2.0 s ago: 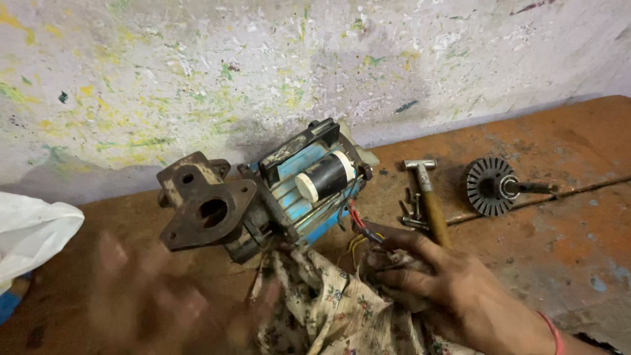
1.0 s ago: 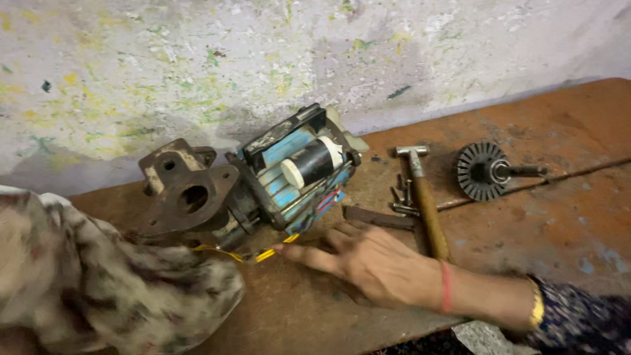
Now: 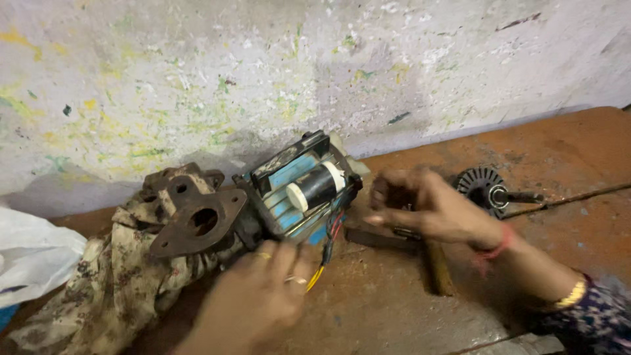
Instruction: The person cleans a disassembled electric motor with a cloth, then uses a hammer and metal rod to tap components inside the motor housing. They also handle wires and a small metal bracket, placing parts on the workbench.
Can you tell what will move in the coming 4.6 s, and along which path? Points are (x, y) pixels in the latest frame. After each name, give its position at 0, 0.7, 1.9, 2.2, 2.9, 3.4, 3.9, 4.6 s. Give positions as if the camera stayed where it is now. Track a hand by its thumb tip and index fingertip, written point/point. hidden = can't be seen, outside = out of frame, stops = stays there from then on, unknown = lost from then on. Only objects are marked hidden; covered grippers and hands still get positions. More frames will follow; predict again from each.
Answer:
yellow motor wires: (315, 276) (341, 272) (320, 217) (333, 211) (356, 168) (343, 187) (345, 178) (353, 180)
left hand: (284, 285)/(293, 250) (334, 260)/(323, 210) (374, 286)/(359, 267) (373, 289)/(360, 282) (345, 185)/(343, 150) (326, 171)/(328, 168) (331, 184)/(340, 166) (332, 183)/(341, 173)
right hand: (376, 221)/(383, 216) (359, 196)/(366, 200) (354, 223)/(345, 196) (351, 229)/(333, 191) (346, 181)/(349, 185) (348, 181)/(361, 183) (354, 172)/(353, 163) (379, 136)/(367, 116)

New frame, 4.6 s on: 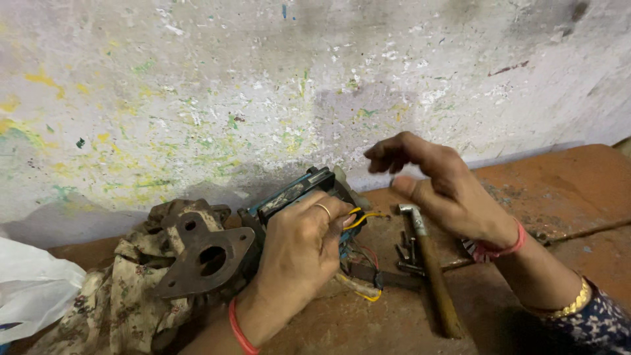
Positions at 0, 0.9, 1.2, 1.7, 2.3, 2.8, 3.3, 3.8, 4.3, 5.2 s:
yellow motor wires: (359, 219) (354, 220) (353, 214) (342, 203) (350, 200) (355, 203) (306, 199) (362, 190) (378, 195) (323, 167)
left hand: (338, 222)/(347, 212) (337, 221)/(345, 212) (337, 209)/(339, 206) (346, 207)/(337, 200) (341, 208)/(341, 204) (334, 220)/(344, 206) (314, 194)/(313, 193) (347, 216)/(340, 191) (362, 226)/(359, 184) (298, 209)/(298, 178)
right hand: (385, 179)/(374, 160) (381, 190)/(374, 193) (390, 166)/(369, 180) (374, 196)/(370, 191) (367, 189)/(378, 200) (374, 192)/(383, 202) (399, 323)/(371, 274) (380, 196)/(370, 196) (367, 188)/(359, 189) (346, 181)/(352, 179)

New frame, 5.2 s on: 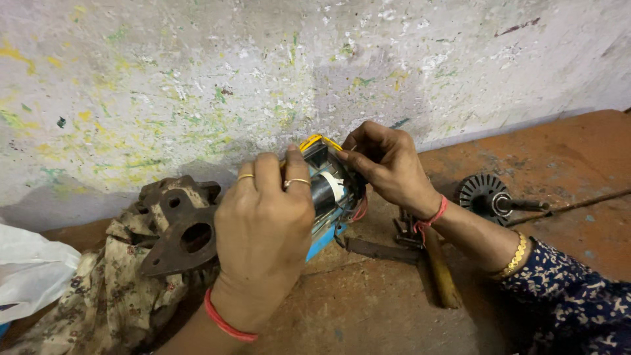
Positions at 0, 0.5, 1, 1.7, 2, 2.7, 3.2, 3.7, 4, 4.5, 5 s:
blue electric pump motor: (274, 210) (274, 210) (274, 210) (268, 221) (264, 218) (263, 212) (266, 214) (265, 214) (265, 213) (268, 211) (263, 218)
yellow motor wires: (315, 140) (295, 153) (293, 153) (277, 159) stops
flat rusty metal bar: (383, 250) (383, 250) (383, 250) (383, 250) (383, 250) (355, 258) (356, 245) (377, 232) stops
left hand: (290, 185)/(288, 152) (288, 208)/(284, 185) (281, 215)/(286, 194) (266, 222)/(249, 179) (260, 208)/(250, 175) (262, 205)/(258, 182) (260, 210)/(257, 183) (261, 206)/(256, 191) (262, 207)/(257, 191) (263, 208)/(257, 187) (255, 177)/(247, 161)
right hand: (342, 155)/(349, 154) (342, 159)/(338, 159) (345, 154)/(331, 144) (363, 176)/(356, 146) (346, 156)/(336, 134) (373, 266)/(366, 242) (355, 263)/(354, 252) (387, 212)/(388, 195) (394, 228)/(386, 197) (405, 238)/(382, 196) (353, 306)/(348, 290)

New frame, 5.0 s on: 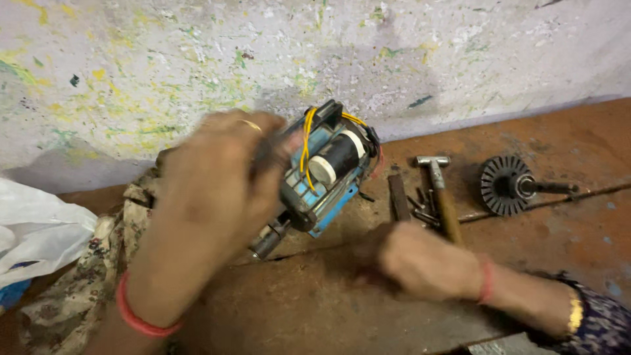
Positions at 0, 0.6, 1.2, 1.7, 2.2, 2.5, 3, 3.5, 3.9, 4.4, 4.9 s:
floral cloth rag: (99, 261) (110, 268) (234, 304) (326, 266) (325, 281) (305, 297) (324, 279) (316, 297) (323, 287) (340, 286) (314, 314)
left hand: (290, 139)/(281, 122) (186, 291)/(180, 274) (288, 335)/(302, 300) (343, 317)/(369, 288) (298, 218)/(275, 183) (281, 225)/(269, 169) (279, 227)/(270, 172) (280, 222)/(271, 166) stops
right hand: (374, 279)/(368, 264) (348, 301)/(342, 274) (359, 275)/(359, 260) (376, 233)/(393, 200) (357, 235)/(365, 191) (349, 253)/(338, 213) (360, 236)/(351, 193) (340, 246)/(332, 213) (357, 238)/(352, 219) (376, 222)/(371, 204) (339, 286)/(334, 250)

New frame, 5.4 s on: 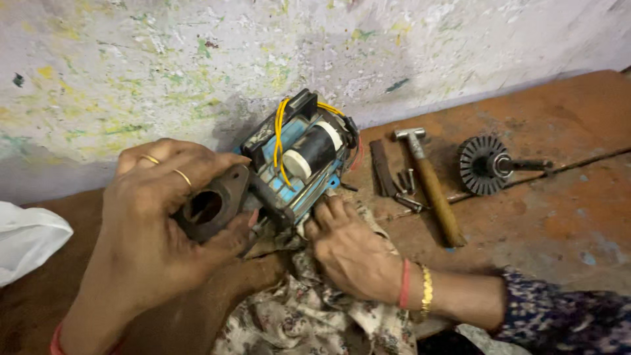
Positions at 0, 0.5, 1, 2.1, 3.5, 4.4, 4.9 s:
floral cloth rag: (306, 311) (325, 306) (339, 304) (351, 293) (294, 267) (400, 217) (441, 162)
blue electric pump motor: (264, 176) (264, 181) (265, 180) (261, 182) (254, 181) (240, 192) (250, 186)
left hand: (247, 222)/(235, 164) (246, 226)/(236, 166) (245, 226)/(235, 167) (242, 211)/(235, 168) (105, 225)/(170, 152) (84, 183)/(149, 140) (83, 182)/(139, 140)
right hand: (331, 259)/(324, 235) (339, 255)/(311, 226) (331, 245)/(328, 200) (350, 226)/(343, 207) (308, 273)/(272, 243) (333, 180)/(282, 144) (448, 111)/(430, 73)

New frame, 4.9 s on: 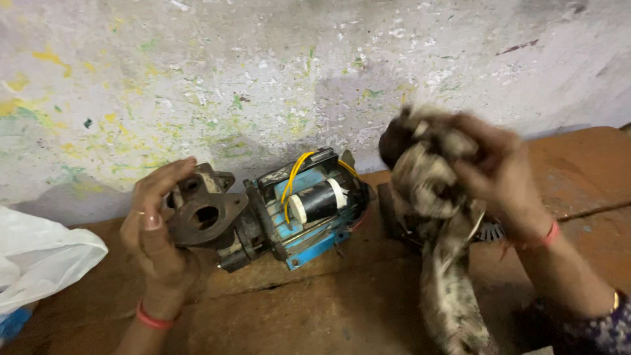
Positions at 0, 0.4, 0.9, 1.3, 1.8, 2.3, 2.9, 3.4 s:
floral cloth rag: (439, 202) (449, 201) (437, 208) (402, 232) (393, 280) (391, 284) (438, 221) (397, 286)
blue electric pump motor: (271, 215) (291, 208) (292, 202) (270, 204) (271, 208) (267, 211) (270, 212) (271, 207)
left hand: (148, 204)/(188, 173) (329, 230)/(306, 175) (339, 168)/(311, 148) (317, 200)/(304, 167) stops
right hand: (444, 158)/(426, 126) (453, 148)/(446, 116) (429, 152)/(424, 127) (397, 186)/(381, 144) (343, 215)/(353, 172) (346, 215)/(366, 167) (455, 154)/(443, 142) (364, 230)/(376, 185)

